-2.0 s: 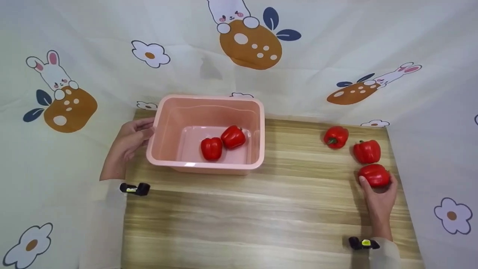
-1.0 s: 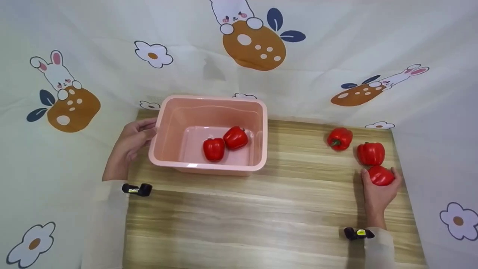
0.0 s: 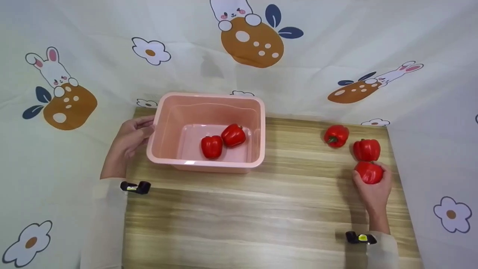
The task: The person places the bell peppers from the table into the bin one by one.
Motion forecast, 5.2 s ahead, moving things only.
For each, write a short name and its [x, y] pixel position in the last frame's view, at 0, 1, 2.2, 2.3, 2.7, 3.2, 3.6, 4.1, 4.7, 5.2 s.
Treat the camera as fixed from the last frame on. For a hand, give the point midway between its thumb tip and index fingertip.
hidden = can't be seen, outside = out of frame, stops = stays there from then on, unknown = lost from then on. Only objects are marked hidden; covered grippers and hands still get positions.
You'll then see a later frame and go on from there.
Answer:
red bell pepper: [369, 173] [333, 157] [300, 139] [297, 137] [291, 133] [280, 127] [268, 125] [255, 124] [243, 127] [238, 155]
right hand: [362, 168] [325, 154] [291, 138] [288, 137] [281, 132] [270, 127] [258, 126] [244, 126] [233, 128] [232, 118]

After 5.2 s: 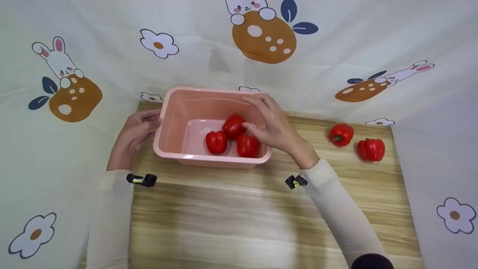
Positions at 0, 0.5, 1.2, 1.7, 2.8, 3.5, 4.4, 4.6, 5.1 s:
right hand: [240, 114] [248, 120] [271, 120] [287, 124] [332, 137] [351, 158] [356, 167] [355, 167] [352, 158]

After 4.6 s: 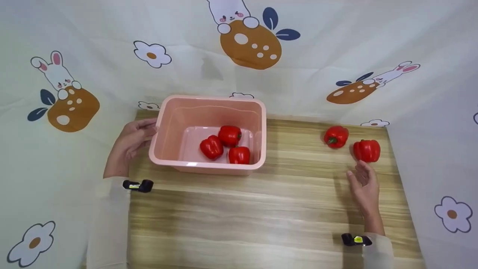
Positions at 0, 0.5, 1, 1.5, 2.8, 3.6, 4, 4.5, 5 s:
red bell pepper: [336, 137] [336, 137] [336, 137] [336, 137] [332, 134] [329, 137] [330, 136] [323, 134] [316, 130]
right hand: [351, 168] [348, 160] [343, 151] [338, 144] [329, 132] [326, 134] [325, 132] [316, 132] [309, 129]

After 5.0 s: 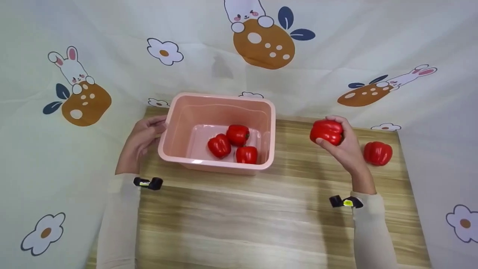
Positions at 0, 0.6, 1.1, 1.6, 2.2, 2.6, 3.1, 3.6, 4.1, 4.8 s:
red bell pepper: [326, 132] [312, 131] [299, 128] [287, 127] [278, 128] [272, 129] [266, 128] [257, 129] [254, 136] [254, 136]
right hand: [319, 130] [304, 130] [291, 127] [277, 126] [267, 128] [262, 130] [255, 128] [245, 129] [254, 122] [280, 127]

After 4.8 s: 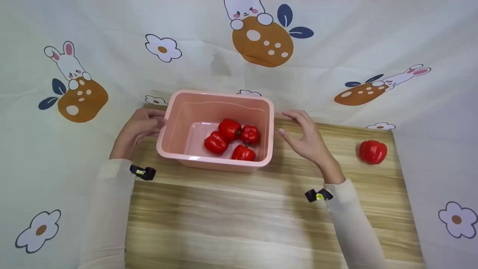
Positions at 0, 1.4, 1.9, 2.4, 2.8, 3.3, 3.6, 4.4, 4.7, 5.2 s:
right hand: [278, 125] [334, 151] [353, 166] [374, 173] [379, 176] [380, 171] [378, 165] [375, 153] [373, 149] [369, 145]

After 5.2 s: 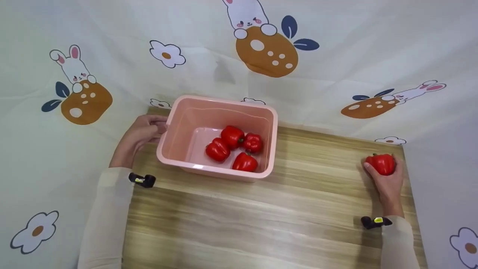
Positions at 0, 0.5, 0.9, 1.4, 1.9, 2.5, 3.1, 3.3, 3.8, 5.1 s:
red bell pepper: [381, 164] [379, 164] [374, 164] [372, 165] [365, 166] [362, 165] [355, 158] [351, 155] [338, 151] [296, 134]
right hand: [377, 160] [375, 160] [370, 160] [368, 161] [358, 163] [355, 161] [348, 153] [345, 151] [331, 146] [288, 132]

